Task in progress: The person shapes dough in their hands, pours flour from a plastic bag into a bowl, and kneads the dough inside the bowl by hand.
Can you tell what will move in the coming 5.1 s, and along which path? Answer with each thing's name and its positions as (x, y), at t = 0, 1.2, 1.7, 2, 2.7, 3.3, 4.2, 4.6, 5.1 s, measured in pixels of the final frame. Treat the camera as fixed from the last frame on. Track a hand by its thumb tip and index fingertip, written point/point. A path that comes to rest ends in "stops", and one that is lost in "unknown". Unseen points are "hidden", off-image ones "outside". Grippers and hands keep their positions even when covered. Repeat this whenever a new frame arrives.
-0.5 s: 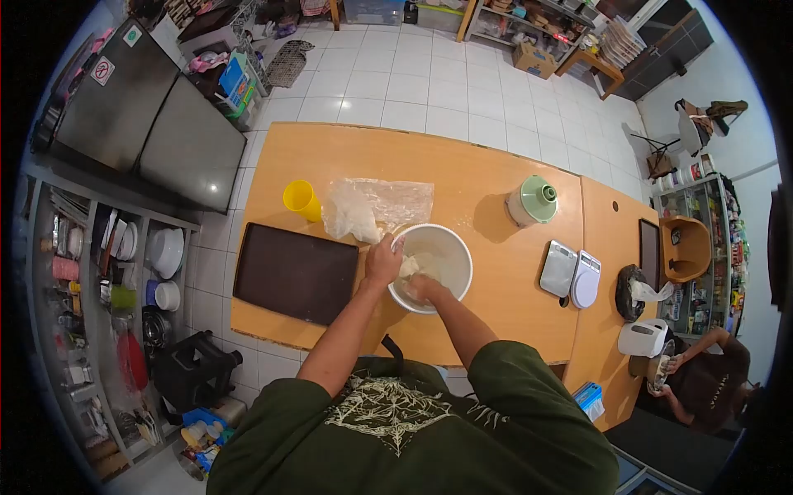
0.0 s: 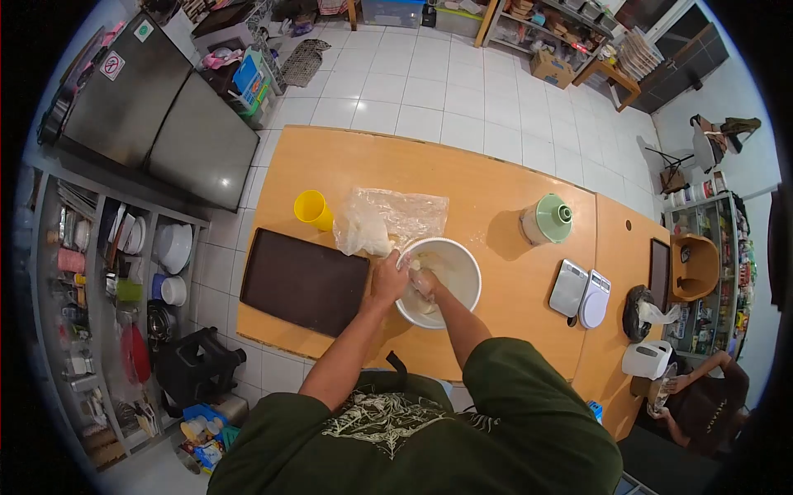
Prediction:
right hand: (407, 266)/(411, 279) (409, 276)/(410, 272) (424, 258)/(426, 252) (425, 267)/(431, 256) (414, 292)/(424, 294) (407, 269)/(412, 277) (420, 290)/(429, 287) (419, 289)/(424, 284) (432, 297)/(417, 267)

